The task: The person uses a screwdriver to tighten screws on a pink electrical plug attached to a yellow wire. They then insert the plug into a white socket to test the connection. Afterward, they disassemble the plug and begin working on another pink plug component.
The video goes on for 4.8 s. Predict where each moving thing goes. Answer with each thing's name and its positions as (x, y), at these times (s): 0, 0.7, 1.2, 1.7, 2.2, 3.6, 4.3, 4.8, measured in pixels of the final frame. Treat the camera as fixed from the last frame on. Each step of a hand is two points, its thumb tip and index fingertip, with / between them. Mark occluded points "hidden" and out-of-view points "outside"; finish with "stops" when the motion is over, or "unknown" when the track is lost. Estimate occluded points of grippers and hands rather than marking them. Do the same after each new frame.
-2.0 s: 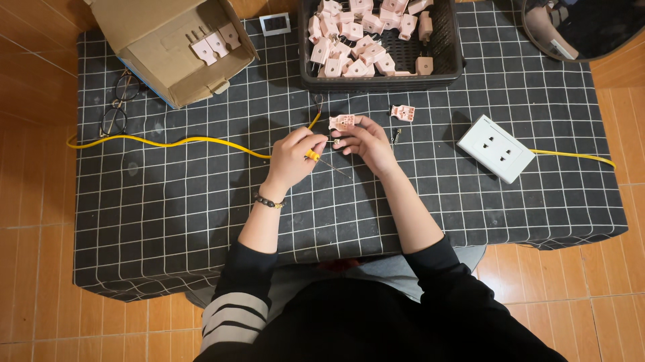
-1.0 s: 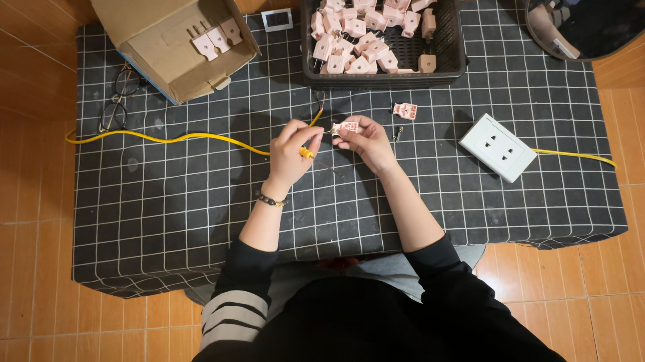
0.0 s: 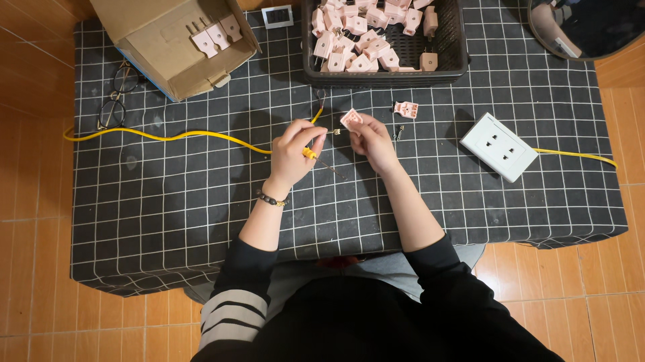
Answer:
yellow and blue screwdriver: (314, 157) (315, 155) (317, 156) (307, 130) (322, 126) (320, 134) stops
pink plug base half: (352, 121) (344, 134) (344, 136) (359, 121) (370, 114) stops
metal plug pin: (334, 132) (329, 133) (330, 133) hidden hidden (359, 105) stops
left hand: (324, 136)/(326, 132) (322, 134)/(324, 135) (322, 137)/(325, 135) (319, 133)/(311, 115) (320, 133)/(324, 121) (319, 132)/(318, 132) stops
right hand: (351, 119)/(344, 121) (331, 139)/(331, 137) (331, 139)/(329, 139) (350, 119)/(348, 115) (363, 110)/(363, 105) (360, 117)/(363, 110) stops

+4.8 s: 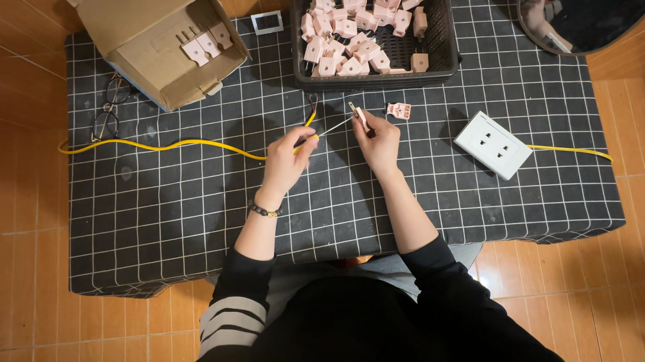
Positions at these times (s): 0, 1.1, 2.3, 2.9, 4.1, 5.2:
yellow and blue screwdriver: (315, 138) (314, 138) (275, 129) stops
pink plug base half: (362, 119) (359, 121) (406, 126) (402, 117) (348, 129) (339, 139)
metal plug pin: (392, 133) (392, 133) (392, 133) hidden (332, 145) (327, 142)
left hand: (316, 140)/(314, 134) (307, 134)/(305, 124) (281, 126)/(277, 121) (282, 131)/(279, 125) (327, 147)/(331, 146) (323, 143)/(328, 143)
right hand: (353, 120)/(358, 112) (351, 121)/(356, 114) (399, 123)/(398, 125) (394, 112)/(391, 115) (342, 128)/(336, 133) (333, 148)/(329, 149)

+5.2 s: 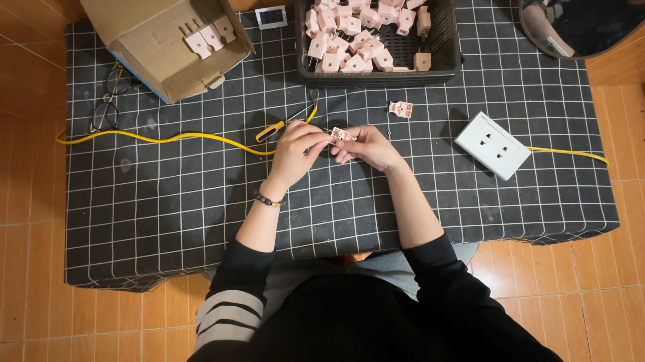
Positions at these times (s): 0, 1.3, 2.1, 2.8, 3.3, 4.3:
yellow and blue screwdriver: (280, 125) (287, 121) (314, 129) stops
pink plug base half: (342, 136) (364, 114) (358, 117) stops
left hand: (326, 139)/(330, 138) (290, 119)/(280, 107) (314, 134)/(310, 124) (315, 139)/(311, 131) (313, 133)/(311, 126) (313, 133)/(309, 132)
right hand: (335, 144)/(331, 145) (358, 114)/(354, 111) (351, 118)/(350, 115) stops

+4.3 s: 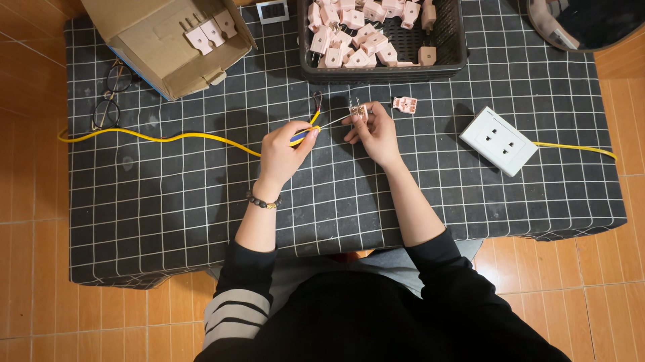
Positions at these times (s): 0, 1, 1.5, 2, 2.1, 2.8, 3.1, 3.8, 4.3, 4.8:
yellow and blue screwdriver: (316, 130) (317, 129) (318, 128) (317, 129) (318, 129) (276, 112) (275, 118) stops
pink plug base half: (359, 114) (360, 114) (360, 118) (361, 119) (361, 118) (387, 102) (389, 104) (356, 117) stops
pink plug cover half: (405, 105) (405, 105) (405, 105) (405, 105) (405, 105) (405, 105) (412, 106) (344, 124) (340, 128) (343, 138)
left hand: (316, 130)/(312, 128) (317, 132)/(314, 127) (315, 131)/(318, 126) (317, 132)/(320, 115) (318, 133)/(324, 120) (276, 119)/(272, 108) (276, 125)/(274, 114) (331, 144)/(334, 128) (334, 151)/(337, 137) (339, 152)/(342, 143)
right hand: (354, 115)/(356, 110) (356, 117)/(357, 111) (354, 122)/(355, 116) (355, 121)/(357, 116) (355, 122)/(358, 115) (382, 104)/(388, 101) (384, 105)/(390, 103) (345, 115)/(345, 113) (347, 114)/(343, 110) (350, 115)/(346, 109)

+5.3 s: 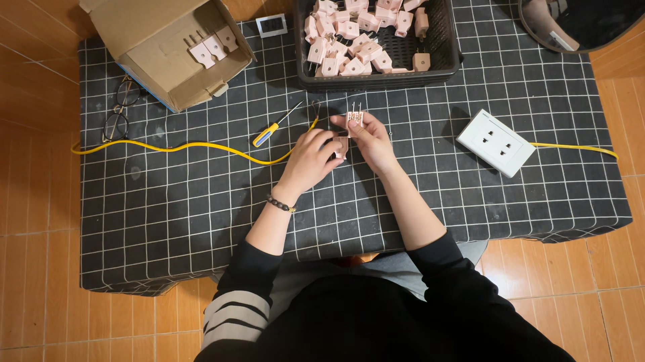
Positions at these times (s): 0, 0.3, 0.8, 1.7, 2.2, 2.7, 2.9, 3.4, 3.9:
pink plug base half: (355, 120) (353, 122) (352, 122) (345, 129) (346, 128) (343, 131) (344, 130) (349, 127) (349, 126)
pink plug cover half: (340, 147) (332, 136) stops
left hand: (341, 160)/(341, 146) (338, 148)/(333, 129) (332, 142)/(326, 123) (333, 145)/(331, 122) (333, 144)/(328, 119) (335, 147)/(331, 122) stops
right hand: (347, 121)/(342, 113) (346, 120)/(342, 114) (345, 120)/(340, 115) (341, 127)/(333, 123) (342, 126)/(333, 123) (339, 128)/(332, 125) (340, 127)/(333, 123) (343, 124)/(339, 122) (343, 125)/(340, 122)

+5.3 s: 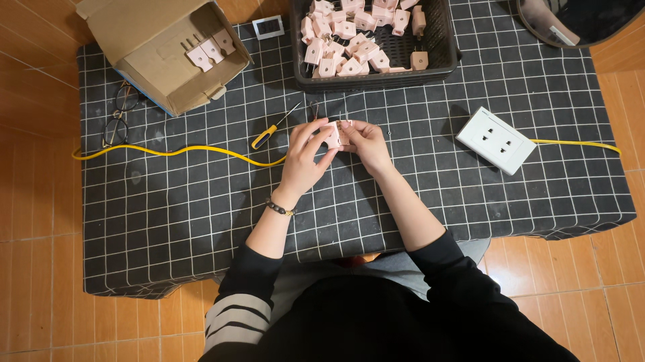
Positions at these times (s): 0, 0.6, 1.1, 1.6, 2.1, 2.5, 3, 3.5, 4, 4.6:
right hand: (340, 120)/(334, 125) (338, 126)/(325, 126) (338, 129)/(324, 128) (338, 130)/(324, 127) (338, 124)/(323, 121) (337, 123)/(324, 121) (338, 128)/(325, 123) (338, 126)/(324, 122) (328, 132)/(320, 122) (328, 137)/(326, 126)

